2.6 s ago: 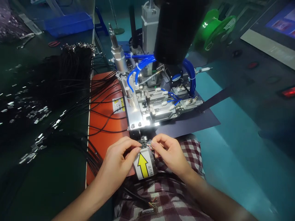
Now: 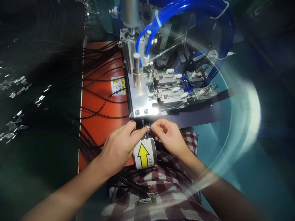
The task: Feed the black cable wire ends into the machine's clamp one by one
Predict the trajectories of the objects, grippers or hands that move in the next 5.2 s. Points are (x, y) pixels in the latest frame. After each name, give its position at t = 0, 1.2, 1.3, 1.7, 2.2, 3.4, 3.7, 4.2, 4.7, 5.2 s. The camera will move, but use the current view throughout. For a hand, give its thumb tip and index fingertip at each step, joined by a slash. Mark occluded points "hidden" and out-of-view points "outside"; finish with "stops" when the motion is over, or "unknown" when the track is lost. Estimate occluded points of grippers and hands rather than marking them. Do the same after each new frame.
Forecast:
black cable with stripped wire ends: (147, 128) (147, 128) (147, 128) (146, 128) (147, 128) (146, 128) (146, 128) (147, 128) (146, 128) (137, 129)
left hand: (138, 134)/(146, 128) (137, 134)/(145, 129) (136, 135)/(145, 129) (137, 135)/(145, 129) (137, 133)/(145, 129) (138, 133)/(146, 129) (136, 134)/(144, 129) (137, 137)/(146, 129) (136, 139)/(145, 129) (119, 147)/(122, 130)
right hand: (151, 126)/(153, 131) (152, 124)/(152, 127) (153, 124)/(152, 127) (154, 124)/(152, 128) (155, 124)/(155, 128) (152, 125)/(153, 128) (152, 124)/(153, 129) (155, 121)/(153, 130) (151, 123)/(153, 130) (151, 123)/(152, 130)

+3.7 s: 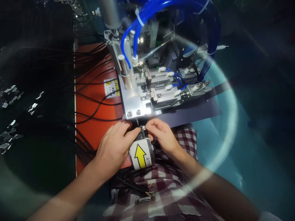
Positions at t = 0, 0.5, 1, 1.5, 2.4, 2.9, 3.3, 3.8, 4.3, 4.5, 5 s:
black cable with stripped wire ends: (142, 129) (142, 129) (141, 129) (132, 130) (99, 121) stops
black cable with stripped wire ends: hidden hidden hidden hidden hidden (129, 159) (159, 154) (153, 143) (152, 143) (152, 145) (147, 143)
left hand: (132, 136)/(140, 131) (132, 139)/(142, 130) (131, 141)/(141, 130) (116, 150)/(118, 133) (108, 166)/(114, 169) (102, 161)/(106, 162) (154, 159)/(159, 153) (153, 148)/(154, 153) (151, 148)/(152, 151) (154, 149)/(157, 144) (148, 136)/(145, 144)
right hand: (147, 124)/(148, 130) (149, 121)/(148, 130) (146, 123)/(149, 131) (145, 124)/(148, 131) (170, 127)/(167, 134) (182, 136)/(160, 143) (185, 142)/(165, 147) (165, 140)/(158, 140) (160, 143)/(158, 145) (157, 143)/(159, 148) (149, 143)/(152, 151)

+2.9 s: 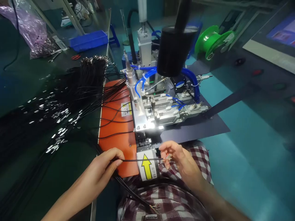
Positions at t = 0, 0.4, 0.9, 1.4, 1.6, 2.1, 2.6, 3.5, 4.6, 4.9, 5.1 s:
black cable with stripped wire ends: (138, 160) (160, 158) (156, 149) (156, 150) (156, 151) (152, 150) (152, 151) (152, 151) (154, 154) stops
left hand: (119, 160)/(122, 163) (157, 161)/(162, 158) (156, 152)/(157, 157) (155, 153)/(156, 156) (157, 154)/(160, 151) (152, 143)/(151, 149) (154, 149)/(152, 152) (154, 150)/(151, 154) (156, 156)/(157, 156) stops
right hand: (178, 143)/(162, 150) (179, 148)/(166, 153) (164, 146)/(160, 147) (162, 149)/(161, 152) (160, 149)/(162, 155) (154, 150)/(156, 158) (155, 152)/(155, 157) (157, 150)/(157, 152) (158, 153)/(159, 157) (162, 147)/(163, 152) (161, 150)/(157, 150)

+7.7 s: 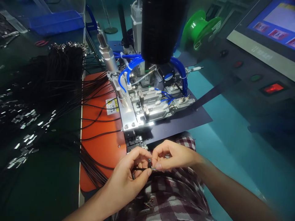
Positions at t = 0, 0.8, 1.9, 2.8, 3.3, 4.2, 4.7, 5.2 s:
black cable with stripped wire ends: (147, 169) (148, 170) (139, 152) (138, 151) (138, 147) (139, 139) stops
left hand: (150, 169)/(153, 161) (151, 170)/(153, 160) (143, 151)/(138, 155) (142, 151)/(138, 157) (134, 149)/(137, 149) (126, 147)/(138, 140) stops
right hand: (156, 169)/(155, 170) (156, 164)/(154, 170) (143, 150)/(145, 155) (141, 150)/(141, 152) (144, 142)/(147, 147) (140, 136)/(144, 142) stops

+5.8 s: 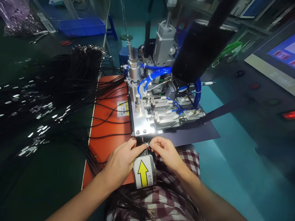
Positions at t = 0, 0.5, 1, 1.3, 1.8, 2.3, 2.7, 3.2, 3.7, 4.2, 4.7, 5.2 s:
left hand: (135, 152)/(146, 145) (136, 152)/(146, 146) (140, 152)/(145, 147) (139, 151)/(145, 147) (138, 153)/(145, 147) (137, 150)/(145, 148) (136, 151)/(145, 148) (135, 151)/(145, 147) (135, 151)/(145, 147) (136, 151)/(144, 147) (134, 152)/(142, 146) (128, 153)/(137, 149)
right hand: (149, 142)/(153, 148) (150, 142)/(152, 148) (152, 142)/(153, 149) (151, 143)/(152, 148) (150, 143)/(151, 148) (150, 143)/(152, 149) (152, 147)/(152, 153) (152, 146)/(152, 150) (148, 141)/(148, 145) stops

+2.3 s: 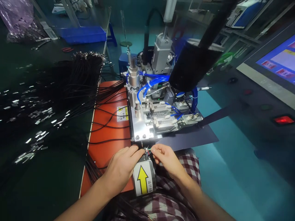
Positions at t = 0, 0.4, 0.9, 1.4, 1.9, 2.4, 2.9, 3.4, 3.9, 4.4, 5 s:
black cable with stripped wire ends: (146, 151) (145, 151) (145, 150) (144, 149) (145, 150) (145, 150) (143, 149) (143, 149) (147, 149) (145, 149) (128, 155)
left hand: (137, 156)/(145, 153) (136, 156)/(145, 153) (135, 156)/(145, 153) (135, 157)/(145, 153) (136, 156)/(144, 153) (133, 158)/(141, 152) (127, 159)/(137, 154) (129, 158)/(136, 155) (140, 159)/(147, 155) (139, 158)/(147, 151) (120, 174)/(124, 156)
right hand: (150, 148)/(152, 154) (152, 152)/(151, 158) (152, 151)/(152, 155) (148, 146)/(148, 150) (150, 147)/(150, 151) (150, 146)/(152, 151) (150, 146)/(151, 151) (150, 145)/(152, 151) (153, 143)/(152, 152) (150, 145)/(152, 152) (148, 147)/(150, 153)

